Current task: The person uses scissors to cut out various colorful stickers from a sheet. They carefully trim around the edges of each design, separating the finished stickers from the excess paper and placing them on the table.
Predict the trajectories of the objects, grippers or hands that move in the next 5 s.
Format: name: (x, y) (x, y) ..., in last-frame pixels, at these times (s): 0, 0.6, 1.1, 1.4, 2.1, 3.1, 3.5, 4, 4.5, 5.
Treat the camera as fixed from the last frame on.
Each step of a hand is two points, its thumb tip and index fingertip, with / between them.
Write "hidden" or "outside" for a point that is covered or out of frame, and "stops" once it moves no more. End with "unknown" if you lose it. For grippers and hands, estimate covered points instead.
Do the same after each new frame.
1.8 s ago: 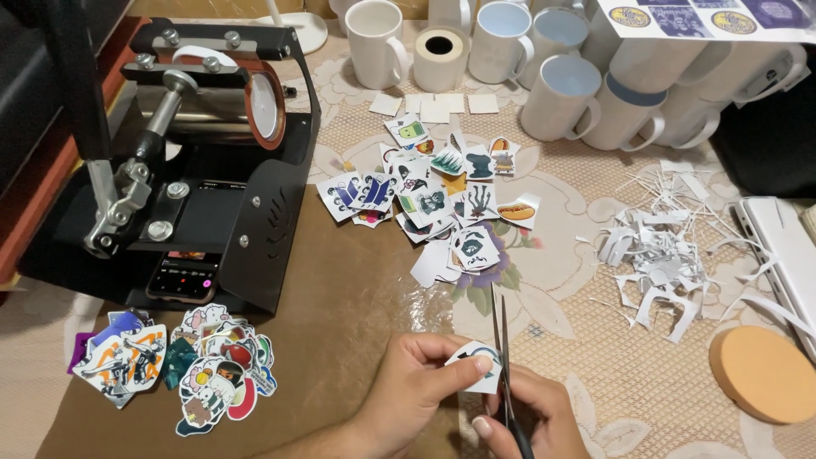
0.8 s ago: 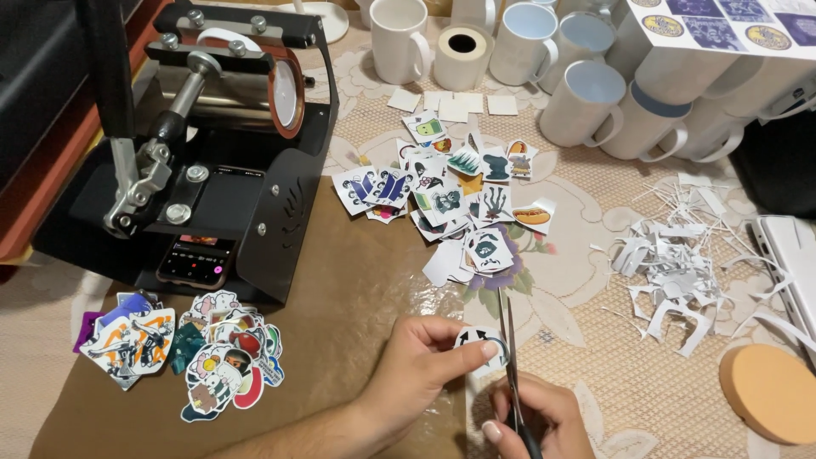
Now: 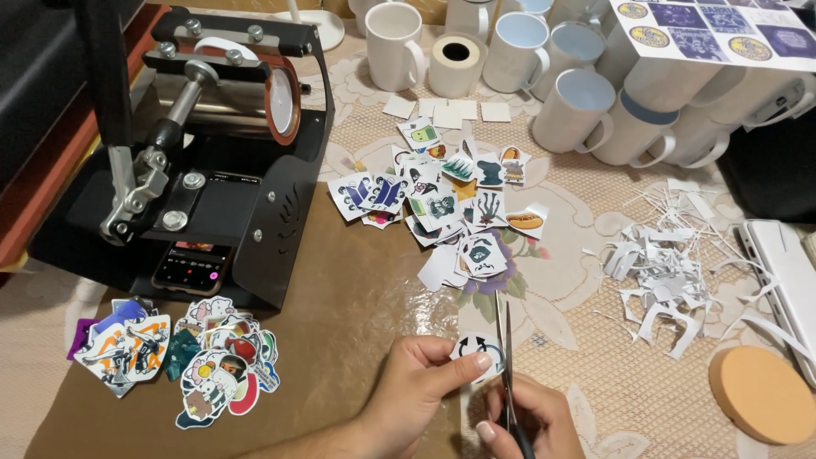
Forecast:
circular arrows sticker: (478, 358) (478, 349) (473, 341) (470, 339) (479, 355) (483, 359) (484, 359) (480, 352) (481, 367) (478, 360)
left hand: (489, 359)/(479, 382) (484, 348)/(477, 364) (478, 337)/(472, 352) (474, 330)/(469, 344) (486, 350)/(458, 373) (490, 357)/(482, 369) (488, 353)/(468, 376) (485, 345)/(466, 368) (489, 363)/(485, 372) (487, 353)/(478, 367)

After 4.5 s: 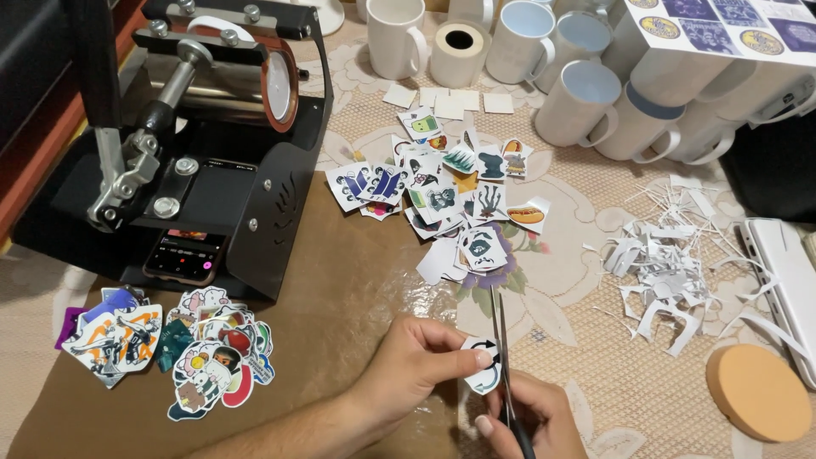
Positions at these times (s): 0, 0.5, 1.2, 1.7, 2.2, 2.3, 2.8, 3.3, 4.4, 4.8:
circular arrows sticker: (482, 363) (479, 357) (470, 345) (472, 355) (473, 349) (473, 349) (475, 339) (476, 346) (475, 350) (472, 344)
left hand: (490, 359)/(486, 369) (488, 350)/(479, 364) (481, 335)/(469, 353) (484, 347)/(481, 349) (484, 345)/(480, 353) (483, 344)/(476, 355) (485, 342)/(463, 367) (487, 351)/(473, 365) (489, 355)/(476, 367) (484, 343)/(474, 357)

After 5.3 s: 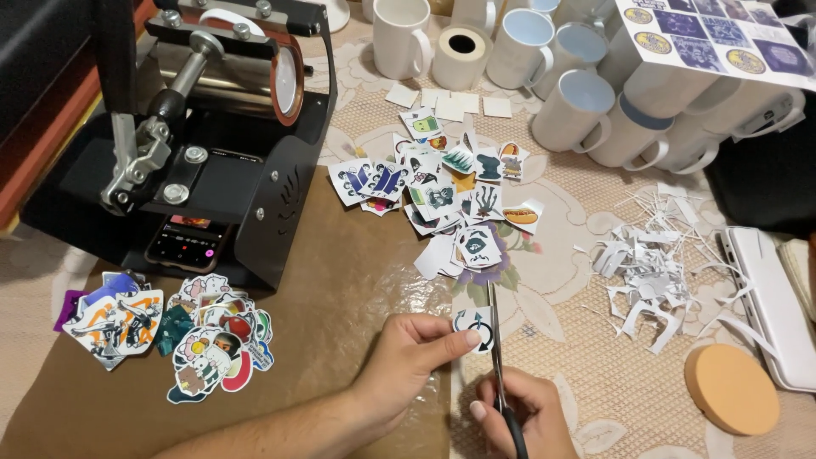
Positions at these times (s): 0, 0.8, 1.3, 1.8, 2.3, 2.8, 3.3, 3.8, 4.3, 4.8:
circular arrows sticker: (473, 331) (475, 345) (476, 339) (477, 341) (477, 342) (478, 349) (478, 352) (481, 352) (480, 346) (481, 344)
left hand: (480, 337)/(444, 362) (484, 350)/(458, 367) (478, 339)/(468, 350) (480, 341)/(470, 358) (481, 343)/(467, 358) (483, 353)/(471, 361) (481, 355)/(473, 353) (488, 353)/(466, 370) (484, 349)/(470, 359) (482, 343)/(469, 358)

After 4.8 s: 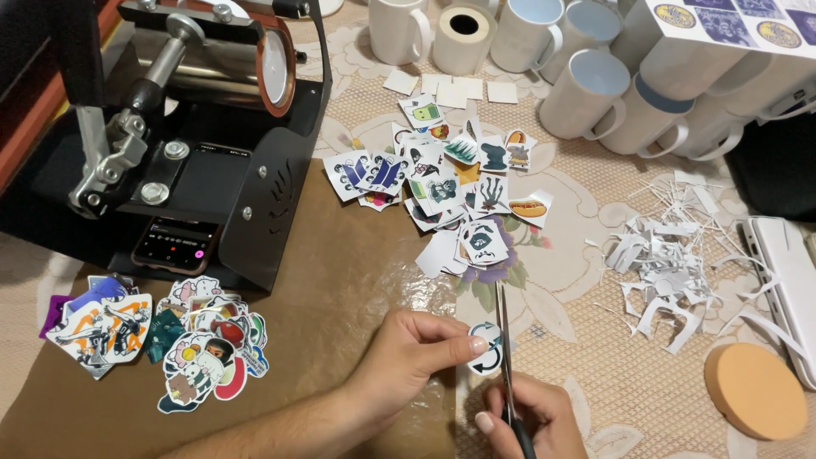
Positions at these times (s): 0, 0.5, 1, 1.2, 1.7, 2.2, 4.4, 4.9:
black-handled scissors: (506, 372) (510, 373) (509, 369) (508, 369) (519, 361) (545, 340) hidden (567, 341)
circular arrows sticker: (486, 348) (488, 361) (485, 354) (482, 351) (474, 340) (430, 370) (237, 371) (237, 371)
left hand: (487, 347)/(474, 363) (493, 360)/(487, 372) (487, 349)/(481, 357) (485, 345)/(481, 355) (475, 333)/(477, 326) (424, 368)/(432, 356) (211, 283)/(181, 257) (209, 261)/(178, 253)
right hand: (476, 412)/(504, 428) (478, 413)/(506, 424) (478, 410)/(506, 426) (477, 410)/(506, 426) (484, 393)/(504, 406) (505, 358)/(513, 359) unknown

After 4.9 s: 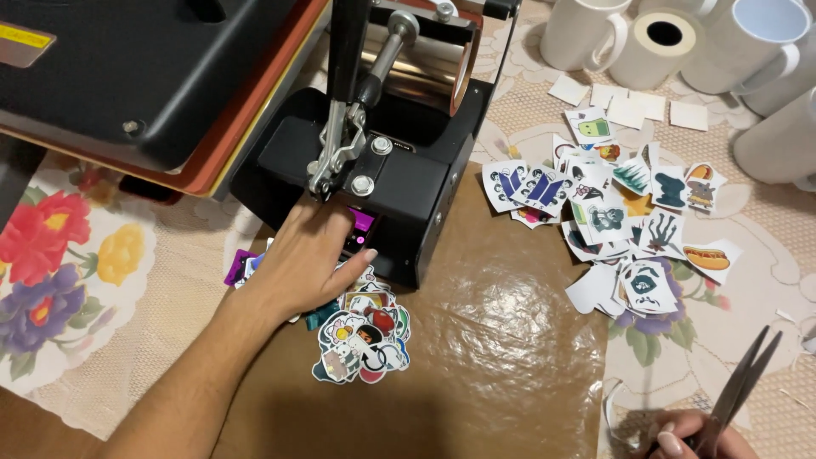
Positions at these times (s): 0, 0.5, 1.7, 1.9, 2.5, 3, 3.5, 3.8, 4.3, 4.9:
left hand: (369, 253)/(340, 238) (343, 249)/(325, 231) (352, 258)/(327, 238) (351, 257)/(325, 239) (345, 257)/(319, 237) (347, 262)/(322, 238) (345, 266)/(326, 236) (343, 273)/(322, 239) (321, 265)/(330, 257) (323, 274)/(344, 251)
right hand: (658, 435)/(661, 441) (654, 430)/(659, 441) (651, 440)/(657, 444) (651, 440)/(658, 445) (651, 444)/(658, 447) (653, 443)/(660, 450) stops

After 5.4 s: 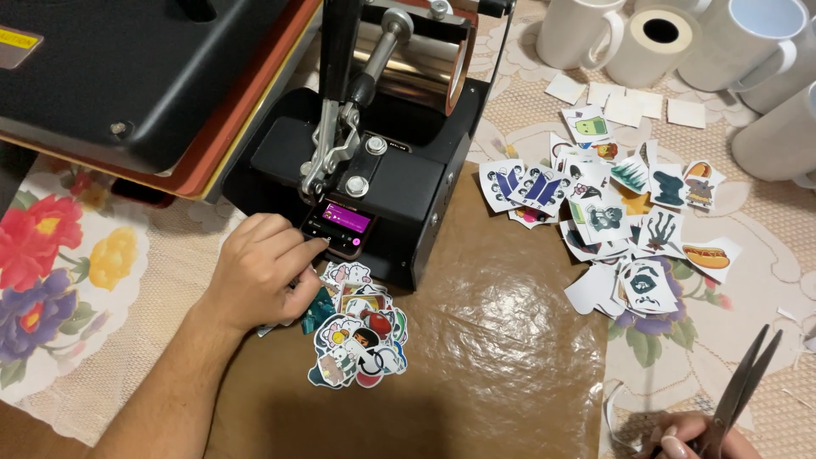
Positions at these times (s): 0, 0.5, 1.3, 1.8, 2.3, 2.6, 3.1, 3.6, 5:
black-handled scissors: (723, 417) (710, 412) (686, 408) (683, 404) (683, 405) (693, 428) (701, 410) (694, 429) (701, 414)
cartoon character sticker: (590, 288) (590, 288) (595, 280) (604, 295) (623, 389) outside (626, 426) (607, 422) (606, 414)
left hand: (302, 260)/(323, 243) (341, 325)/(357, 305) (600, 300)/(600, 252) (603, 323)/(598, 309) (618, 413)/(622, 413) outside outside (623, 434)/(629, 421) (635, 446)/(638, 419)
right hand: (658, 443)/(665, 451) (650, 429)/(657, 439) (637, 419)/(645, 426) (632, 420)/(645, 428) (635, 418)/(643, 423) outside/(648, 445) (636, 430)/(658, 425) (623, 447)/(648, 438) (634, 435)/(652, 425)

